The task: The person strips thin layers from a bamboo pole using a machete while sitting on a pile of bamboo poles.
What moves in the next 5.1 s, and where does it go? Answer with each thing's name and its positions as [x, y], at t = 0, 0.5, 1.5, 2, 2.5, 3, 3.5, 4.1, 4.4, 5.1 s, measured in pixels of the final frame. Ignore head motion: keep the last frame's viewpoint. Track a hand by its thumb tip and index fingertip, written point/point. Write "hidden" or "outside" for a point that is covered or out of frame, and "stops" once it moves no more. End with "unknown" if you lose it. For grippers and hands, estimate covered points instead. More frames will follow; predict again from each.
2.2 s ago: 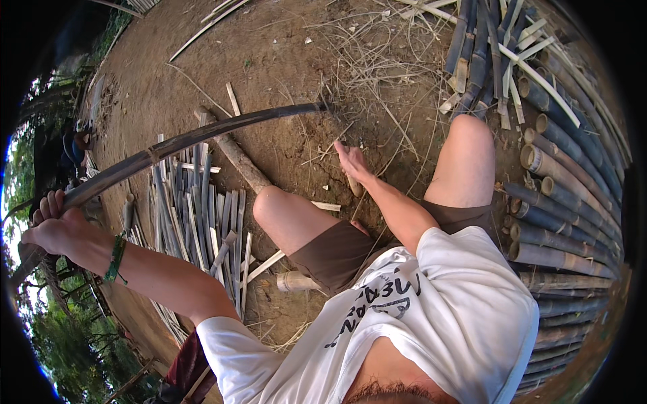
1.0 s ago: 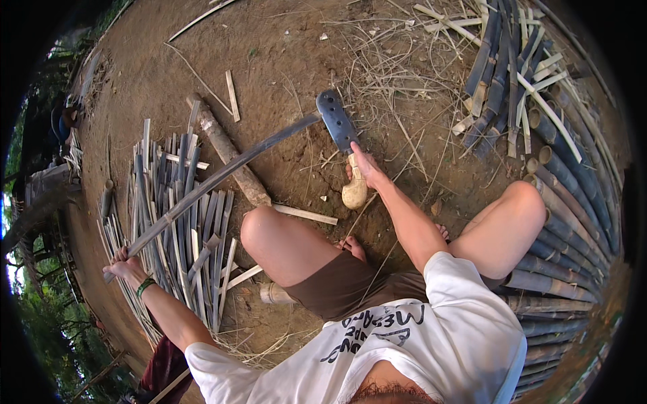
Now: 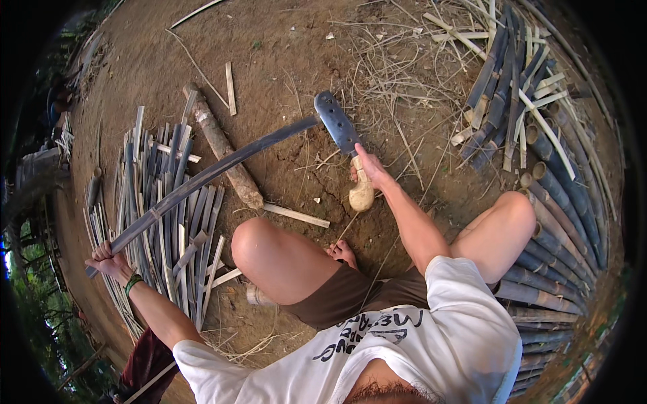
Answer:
machete with wooden handle: [344, 138] [322, 146] [351, 136] [360, 137] [309, 150] [317, 142] [334, 126] [327, 138] [335, 128] [378, 130]
split bamboo strip: [202, 179] [203, 182] [210, 183] [212, 181] [174, 177] [164, 170] [167, 166] [151, 136] [151, 121] [165, 119]
left hand: [86, 265]/[101, 262] [91, 267]/[106, 266] [112, 259]/[119, 260] [116, 257]/[120, 250] [48, 289]/[62, 262] unknown
right hand: [358, 143]/[353, 163] [345, 147]/[344, 167] [357, 142]/[351, 163] [364, 142]/[355, 162] [316, 181]/[326, 163] [324, 176]/[332, 166] [340, 158]/[345, 153] [330, 164]/[336, 159] [339, 158]/[345, 150] [369, 152]/[375, 149]

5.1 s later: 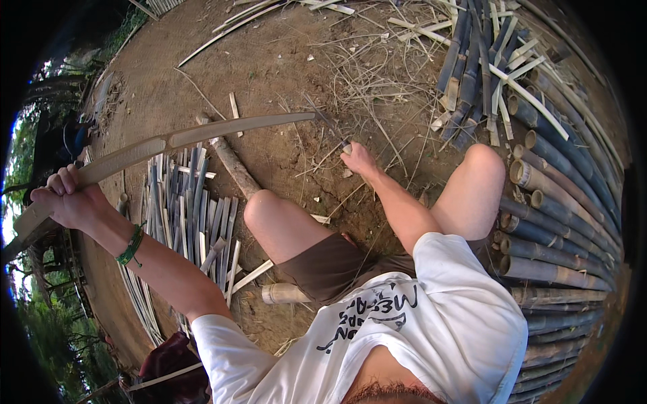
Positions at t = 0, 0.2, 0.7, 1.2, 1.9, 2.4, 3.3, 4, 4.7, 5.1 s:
machete with wooden handle: [333, 130] [288, 144] [337, 132] [340, 157] [342, 159] [339, 171] stops
split bamboo strip: [170, 141] [154, 166] [156, 156] [148, 209] hidden hidden hidden hidden hidden hidden
split bamboo strip: [486, 76] [486, 76] [486, 76] [486, 76] [486, 76] [486, 76] [489, 47] [478, 50] [448, 3] [319, 59]
left hand: [34, 196]/[55, 198] [29, 222]/[50, 223] [39, 232]/[54, 206] [78, 295]/[82, 270] [159, 321]/[167, 326] [191, 166]/[195, 161] [376, 205]/[373, 198] [380, 210]/[375, 203] [330, 150]/[327, 140] [279, 149]/[251, 124]
right hand: [341, 154]/[347, 151] [318, 164]/[322, 157] [342, 152]/[349, 146] [349, 179]/[355, 172] [353, 187]/[359, 173] [347, 202]/[356, 187] [459, 91]/[464, 87] [464, 99]/[469, 98] [385, 38]/[384, 42] [303, 115]/[303, 118]

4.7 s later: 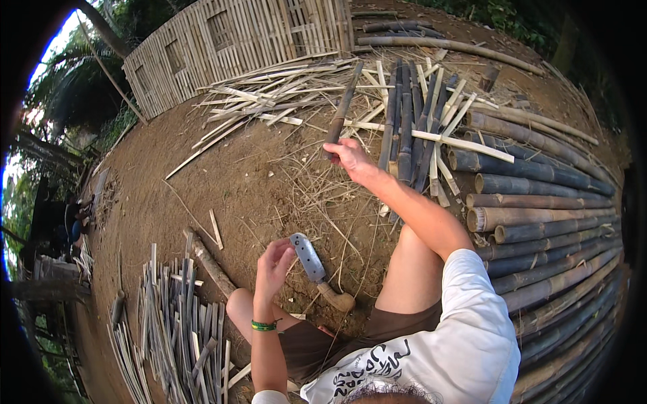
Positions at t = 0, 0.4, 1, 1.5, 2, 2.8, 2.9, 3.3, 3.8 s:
machete with wooden handle: [313, 268] [313, 268] [313, 268] [312, 265] [319, 266] [252, 218] [265, 216] [277, 204] [252, 236]
split bamboo strip: [344, 108] [237, 206] [189, 269] [150, 238] [173, 212] [164, 230] [165, 238] [164, 228] [141, 223]
left hand: [290, 251]/[288, 243] [247, 253]/[225, 235] [234, 264]/[223, 255] [138, 240]/[136, 238] [108, 228]/[97, 233] [91, 280]/[112, 241] [94, 285]/[114, 244] [93, 272]/[112, 236] [47, 211]/[56, 207]
right hand: [324, 146]/[326, 148] [256, 228]/[259, 230] [228, 277]/[228, 285] [317, 289]/[324, 273] [331, 297]/[335, 279] [266, 248]/[273, 254] [272, 243]/[280, 252] [286, 222]/[293, 236] [266, 259]/[278, 271]

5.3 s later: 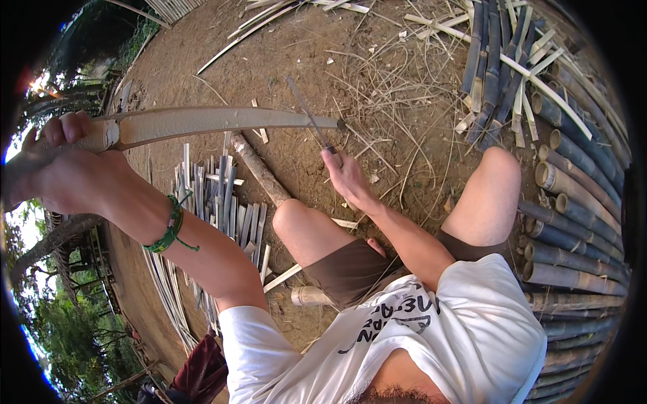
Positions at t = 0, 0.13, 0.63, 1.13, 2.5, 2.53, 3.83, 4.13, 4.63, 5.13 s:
machete with wooden handle: [314, 126] [282, 135] [317, 144] [306, 135] [264, 148] [263, 151] [351, 142] [335, 151] [276, 134] [260, 126]
split bamboo strip: [162, 124] [162, 136] [161, 146] [160, 153] [154, 173] [154, 172] [174, 169] [155, 179] [149, 157] [154, 149]
left hand: [30, 165]/[43, 136] [36, 187]/[45, 155] [34, 195]/[47, 170] [38, 216]/[53, 181] [37, 278]/[57, 191] [33, 277]/[58, 191] [43, 273]/[71, 218] [33, 267]/[55, 212] [38, 203]/[63, 188] [38, 207]/[55, 183]
right hand: [318, 159]/[328, 172] [298, 167]/[309, 182] [333, 172]/[339, 189] [331, 165]/[341, 178] [304, 176]/[317, 185] [299, 180]/[314, 187] [355, 151]/[359, 169] [343, 164]/[352, 177] [297, 167]/[307, 185] [282, 166]/[292, 180]

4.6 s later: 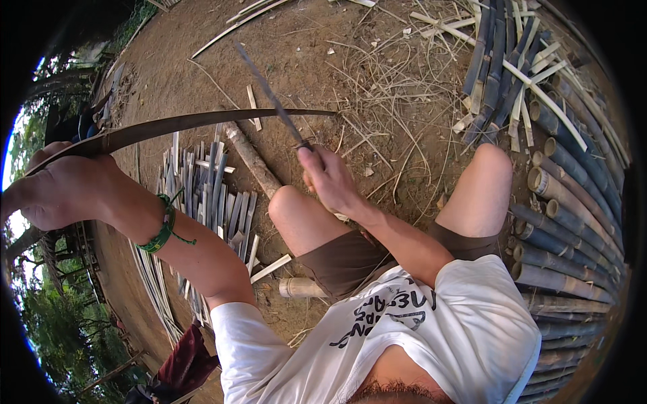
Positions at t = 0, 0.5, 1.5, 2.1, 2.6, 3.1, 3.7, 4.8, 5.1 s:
machete with wooden handle: [283, 116] [270, 107] [349, 133] [350, 134] [275, 132] [326, 134] [318, 143] [311, 297] [311, 297]
split bamboo strip: [147, 129] [153, 121] [167, 109] [140, 123] [131, 146] [146, 108] [146, 99] [259, 74] [251, 60]
right hand: [303, 152]/[310, 172] [292, 150]/[298, 166] [348, 143]/[354, 163] [349, 143]/[356, 159] [299, 160]/[309, 170] [324, 151]/[329, 170] [327, 153]/[330, 171] outside outside

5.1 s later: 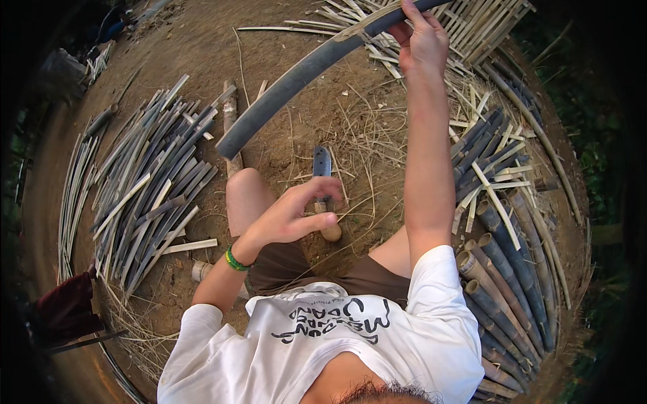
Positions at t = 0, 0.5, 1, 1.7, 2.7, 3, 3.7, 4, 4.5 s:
machete with wooden handle: [322, 172] [322, 172] [325, 184] [339, 113] [333, 111] [377, 152] [352, 88] [329, 81] [360, 116]
split bamboo strip: [329, 54] [253, 119] [266, 117] [313, 64] [316, 74] [344, 56] [335, 39] [324, 50] [340, 53]
left hand: [335, 219]/[338, 177] [142, 190]/[164, 152] [124, 182]/[179, 120] [133, 40]/[263, 8] [154, 27]/[219, 21] outside outside outside outside
right hand: outside/[405, 6] [300, 95]/[291, 104] [318, 223]/[331, 205] [330, 167]/[326, 172] [329, 159]/[322, 165] [368, 158]/[366, 174] [327, 128]/[325, 141] [318, 140]/[319, 145] [348, 141]/[341, 156]

